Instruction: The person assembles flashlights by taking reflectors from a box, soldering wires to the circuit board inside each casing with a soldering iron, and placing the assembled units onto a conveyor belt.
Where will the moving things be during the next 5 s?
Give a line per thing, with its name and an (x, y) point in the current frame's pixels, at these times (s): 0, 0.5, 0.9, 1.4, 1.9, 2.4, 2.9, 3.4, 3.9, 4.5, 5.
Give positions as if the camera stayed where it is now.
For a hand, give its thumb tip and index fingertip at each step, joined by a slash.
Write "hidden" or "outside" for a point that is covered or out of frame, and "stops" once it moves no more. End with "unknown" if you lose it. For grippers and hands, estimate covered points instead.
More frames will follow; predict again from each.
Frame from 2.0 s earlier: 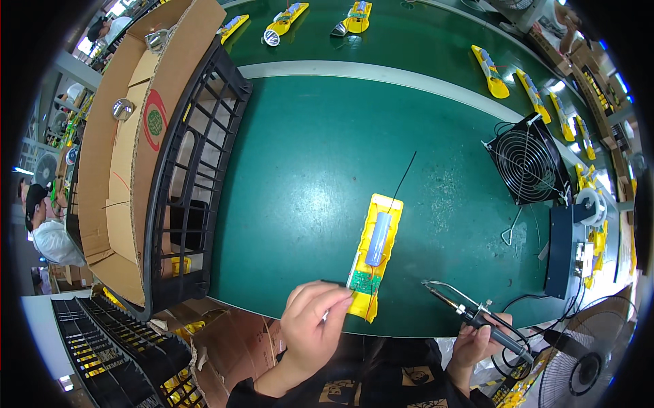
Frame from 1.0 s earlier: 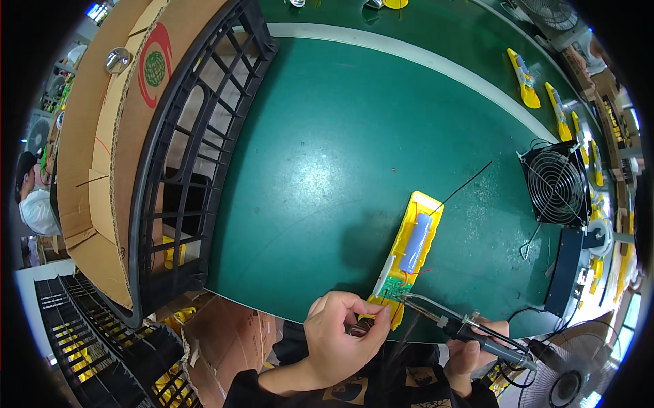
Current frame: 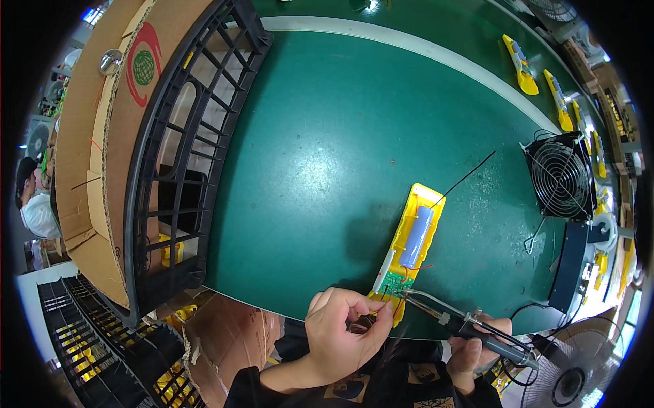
soldering iron: (467, 329) (476, 330) (479, 329) (491, 334) (496, 313) (499, 312) (494, 285) (498, 255) hidden hidden (504, 294)
yellow flashlight casing with battery: (410, 253) (410, 253) (398, 259) (398, 265) (409, 52) outside stops
yellow flashlight casing with battery: (520, 65) (520, 65) (520, 65) (520, 65) (520, 65) (520, 65) (492, 101) (410, 260) stops
silver reflector with wires: (361, 322) (359, 322) (352, 324) (367, 339) (409, 125) (409, 11) stops
silver reflector with wires: hidden hidden hidden hidden hidden hidden hidden hidden hidden outside (219, 46)
left hand: (386, 305)/(365, 310) (384, 305)/(366, 308) (372, 304)/(360, 305) (389, 324)/(372, 310) (422, 87)/(400, 61) (485, 57)/(466, 53) (450, 117)/(437, 119) (237, 231)/(234, 204) outside outside (230, 56)/(218, 35)
right hand: (476, 338)/(458, 335) (484, 347)/(488, 326) (491, 344)/(491, 325) (498, 346)/(499, 331) (499, 322)/(499, 313) (506, 328)/(501, 317) (508, 308)/(502, 304) (518, 293)/(513, 286) (520, 285)/(511, 283) (513, 289)/(502, 289) (509, 296)/(502, 295)

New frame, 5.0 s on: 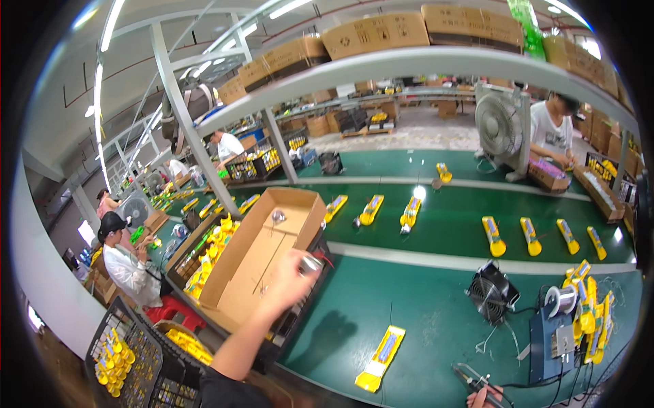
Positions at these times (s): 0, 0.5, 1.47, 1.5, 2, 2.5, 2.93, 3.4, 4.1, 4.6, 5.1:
soldering iron: (478, 387) (482, 392) (485, 392) (485, 392) (453, 373) (454, 400) (422, 402) (420, 403) outside (455, 407) (462, 403)
silver reflector with wires: (310, 266) (327, 352) (342, 389) (343, 391) (357, 401) (357, 401) (347, 397) (346, 397) (348, 399) (352, 395) (352, 391)
silver reflector with wires: (310, 266) (318, 354) stops
silver reflector with wires: (310, 266) (328, 327) stops
left hand: (313, 271)/(309, 260) (339, 355)/(345, 326) (355, 381)/(353, 380) (357, 384)/(354, 382) (368, 395)/(364, 393) (372, 395)/(365, 391) (370, 396)/(363, 394) (369, 394)/(360, 393) (368, 397)/(364, 394) (351, 391)/(353, 388) (352, 392)/(347, 389)
right hand: (482, 386)/(479, 388) (485, 393)/(488, 389) (488, 391)/(492, 390) (487, 391)/(491, 390) (460, 370)/(467, 366) (457, 400)/(467, 397) (424, 402)/(435, 401) (421, 402)/(432, 403) outside (458, 407)/(465, 407) (469, 403)/(472, 401)

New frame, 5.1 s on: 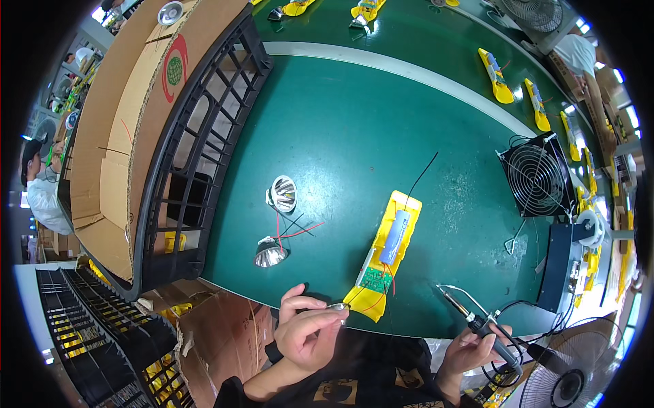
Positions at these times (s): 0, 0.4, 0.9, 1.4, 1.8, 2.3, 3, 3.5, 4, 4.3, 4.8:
soldering iron: (481, 327) (471, 330) (448, 328) (446, 328) (456, 335) (473, 329) (468, 317) (458, 322) (467, 324) (476, 329) (494, 318)
yellow flashlight casing with battery: (385, 256) (388, 255) (388, 255) (388, 255) (388, 255) (387, 260) (387, 58) (409, 17) (391, 20) stops
yellow flashlight casing with battery: (496, 76) (496, 76) (496, 76) (496, 76) (496, 76) (496, 76) (496, 76) (496, 76) (473, 111) (407, 242) (398, 260)
silver reflector with wires: (336, 310) (347, 327) hidden hidden hidden hidden hidden hidden (373, 38) stops
silver reflector with wires: (270, 252) (270, 252) (270, 252) (270, 252) (270, 252) (270, 252) (270, 252) (270, 252) (270, 252) (270, 252) (275, 235)
left hand: (338, 314)/(332, 315) (359, 315)/(358, 315) (359, 315)/(358, 313) (359, 314)/(358, 312) (359, 313)/(357, 311) (356, 314)/(352, 310) (394, 84)/(378, 67) (443, 46)/(434, 39) (439, 127)/(421, 132) (367, 273)/(351, 279) (294, 235)/(287, 225)
right hand: (494, 334)/(492, 325) (482, 336)/(480, 327) (459, 336)/(462, 321) (458, 338)/(462, 322) (461, 346)/(463, 334) (486, 335)/(481, 323) (472, 325)/(470, 317) (463, 335)/(461, 320) (470, 332)/(467, 322) (480, 334)/(481, 328) (503, 324)/(501, 315)

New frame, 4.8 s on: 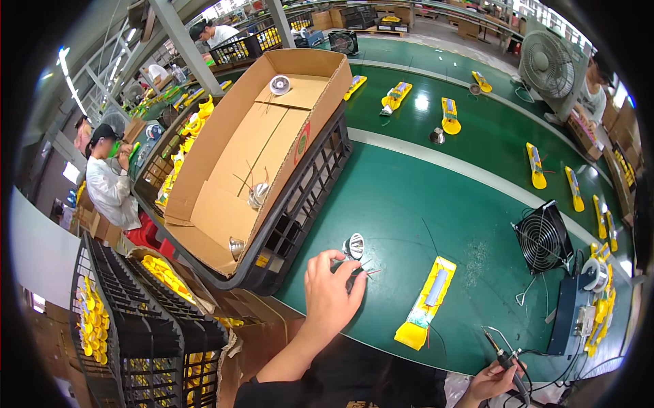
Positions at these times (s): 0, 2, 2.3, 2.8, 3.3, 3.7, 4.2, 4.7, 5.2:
soldering iron: (508, 363) (469, 357) (475, 362) (493, 366) (494, 365) (491, 360) (492, 362) (484, 358) (474, 355)
silver reflector with wires: (345, 273) (396, 343) (396, 343) hidden hidden hidden hidden (402, 344) hidden
left hand: (359, 276)/(355, 268) (410, 336)/(404, 342) (409, 337)/(403, 343) (408, 360)/(412, 346) (405, 362)/(410, 354) (401, 361)/(409, 349) (390, 350)/(394, 342) (404, 348)/(402, 347) (408, 351)/(406, 347)
right hand: (516, 367)/(514, 360) (478, 363)/(481, 357) (482, 369)/(487, 365) (501, 369)/(502, 364) (501, 369)/(503, 364) (500, 364)/(502, 359) (500, 366)/(501, 361) (492, 365)/(497, 357) (478, 359)/(483, 352)

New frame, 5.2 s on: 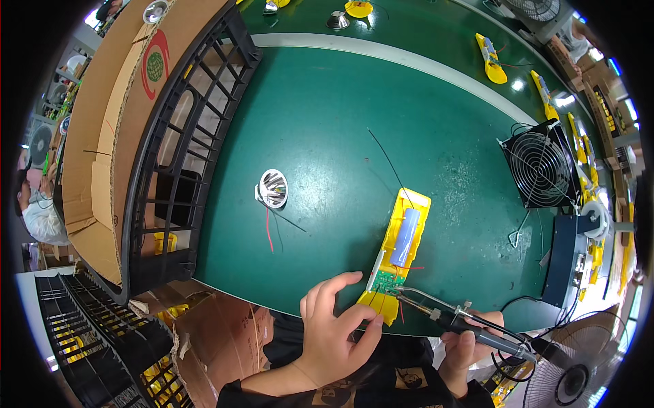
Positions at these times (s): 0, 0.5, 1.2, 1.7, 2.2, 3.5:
soldering iron: (462, 322) (461, 324) (470, 326) (486, 324) (487, 319) (496, 314)
yellow flashlight casing with battery: (396, 256) (396, 256) (398, 259) (407, 265) (423, 33) outside
yellow flashlight casing with battery: (490, 58) (490, 58) (490, 58) (490, 58) (490, 58) (409, 262)
silver reflector with wires: hidden hidden hidden (374, 348) hidden (397, 9)
left hand: (375, 322)/(371, 318) (375, 320)/(373, 317) (373, 309)/(371, 305) (375, 316)/(361, 304) (410, 62)/(389, 55) (340, 286)/(327, 291)
right hand: (469, 332)/(472, 315) (470, 335)/(474, 317) (485, 337)/(484, 321) (495, 332)/(496, 320) (486, 325)/(489, 317) (501, 323)/(503, 312)

